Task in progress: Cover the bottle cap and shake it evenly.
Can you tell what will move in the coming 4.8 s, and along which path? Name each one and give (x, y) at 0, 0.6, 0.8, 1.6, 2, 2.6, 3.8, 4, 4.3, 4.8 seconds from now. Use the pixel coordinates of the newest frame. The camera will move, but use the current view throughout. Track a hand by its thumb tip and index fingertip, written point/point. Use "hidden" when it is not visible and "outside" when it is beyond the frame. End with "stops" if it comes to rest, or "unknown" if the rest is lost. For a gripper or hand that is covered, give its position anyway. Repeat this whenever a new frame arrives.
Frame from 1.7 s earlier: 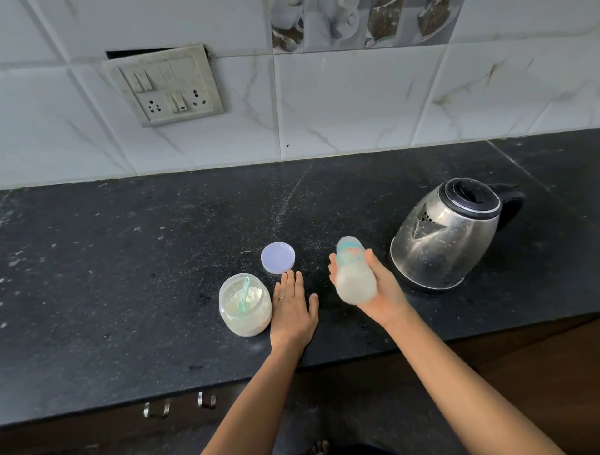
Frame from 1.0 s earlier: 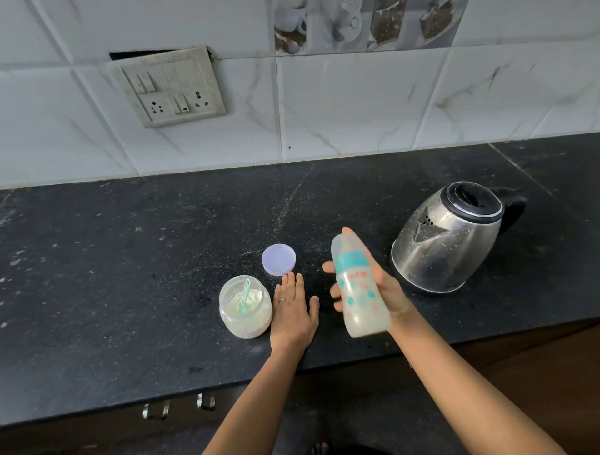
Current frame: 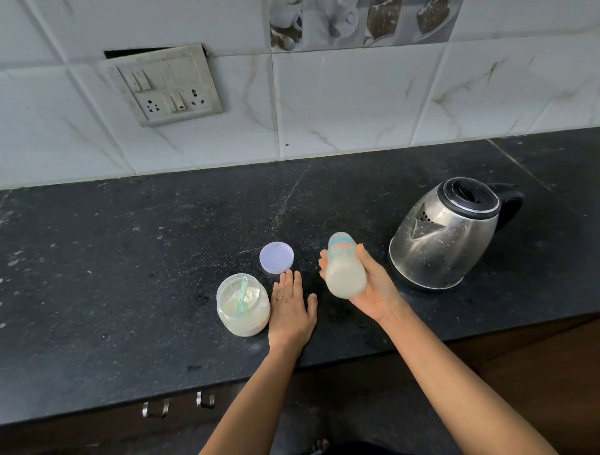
baby bottle with teal collar: (344, 265) (356, 281) (346, 262) (346, 277) (358, 252) (346, 248) (343, 259) (356, 263) (354, 261) (364, 265)
right hand: (350, 247)/(331, 240) (355, 259)/(325, 243) (355, 250)/(334, 234) (346, 251)/(321, 247) (367, 239)/(345, 240) (357, 236)/(341, 241) (353, 243)/(336, 243) (360, 243)/(334, 241) (365, 240)/(341, 241) (365, 239)/(334, 243)

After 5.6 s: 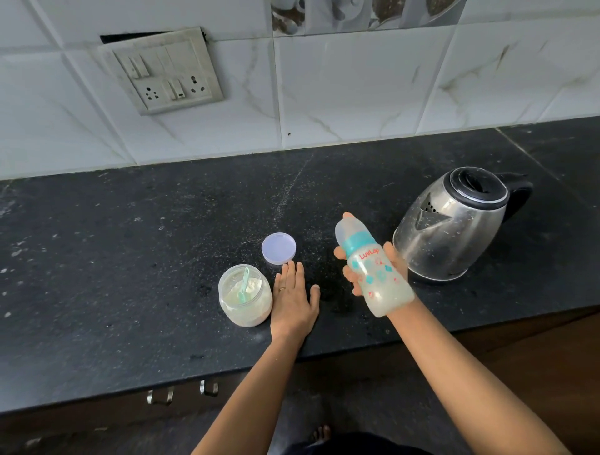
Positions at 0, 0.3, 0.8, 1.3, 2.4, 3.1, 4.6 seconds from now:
baby bottle with teal collar: (372, 267) (369, 266) (361, 247) (353, 240) (359, 260) (353, 237) (364, 269)
right hand: (358, 237)/(335, 243) (360, 238)/(334, 239) (361, 226)/(330, 226) (358, 225)/(338, 225) (368, 243)/(333, 236) (361, 228)/(340, 229) (357, 243)/(330, 240)

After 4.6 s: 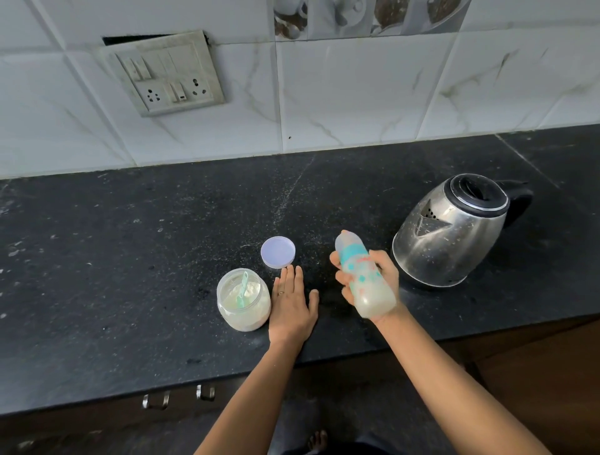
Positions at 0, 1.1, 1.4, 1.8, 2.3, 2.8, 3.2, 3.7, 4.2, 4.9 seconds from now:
baby bottle with teal collar: (364, 275) (361, 267) (362, 265) (365, 259) (359, 262) (362, 278) (345, 260) (360, 278) (361, 277) (361, 248)
right hand: (357, 249)/(330, 246) (362, 247)/(339, 232) (364, 239)/(339, 240) (376, 238)/(348, 242) (369, 239)/(342, 240) (363, 255)/(342, 233) (356, 248)/(341, 240) (360, 258)/(335, 235) (361, 260)/(343, 231) (367, 233)/(348, 234)

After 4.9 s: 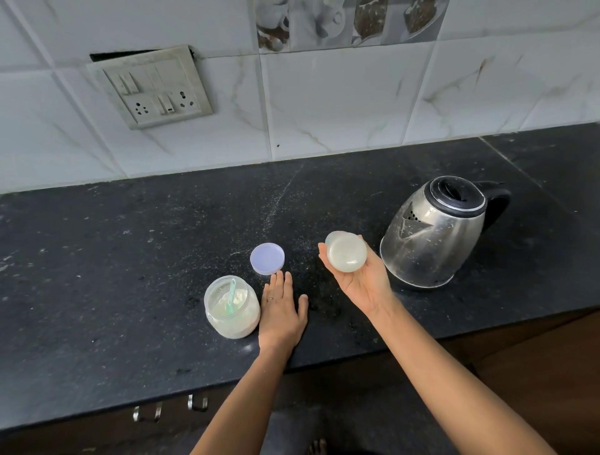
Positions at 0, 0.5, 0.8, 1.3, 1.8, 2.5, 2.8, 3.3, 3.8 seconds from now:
baby bottle with teal collar: (345, 251) (340, 252) (348, 236) (335, 254) (337, 266) (353, 245) (343, 256) (333, 257) (336, 272)
right hand: (351, 236)/(332, 238) (354, 233)/(331, 235) (360, 225)/(342, 223) (344, 244)/(337, 227) (342, 256)/(337, 229) (361, 236)/(350, 228) (347, 250)/(352, 227) (334, 274)/(339, 224) (344, 282)/(335, 244)

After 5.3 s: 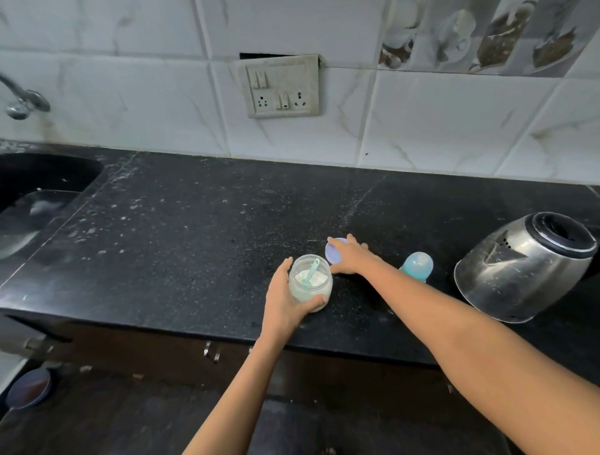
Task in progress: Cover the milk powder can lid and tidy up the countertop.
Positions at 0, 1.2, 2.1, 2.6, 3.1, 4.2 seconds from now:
baby bottle with teal collar: (414, 270) (414, 270) (414, 270) (414, 270) (414, 270) (403, 248)
round lavender lid: (337, 250) (307, 262) (306, 265) (304, 260) (304, 261) (326, 230)
clear milk powder jar: (310, 283) (304, 282) (306, 284) (306, 281) (304, 279) (324, 249)
left hand: (325, 298)/(294, 258) (323, 291)/(301, 256) (322, 289)/(303, 260) (324, 292)/(305, 253) (329, 299)/(291, 261) (338, 262)/(314, 233)
right hand: (330, 269)/(330, 237) (306, 284)/(299, 246) (307, 279)/(284, 265) (288, 266)/(294, 242) (396, 312)/(415, 293) (389, 271)/(402, 251)

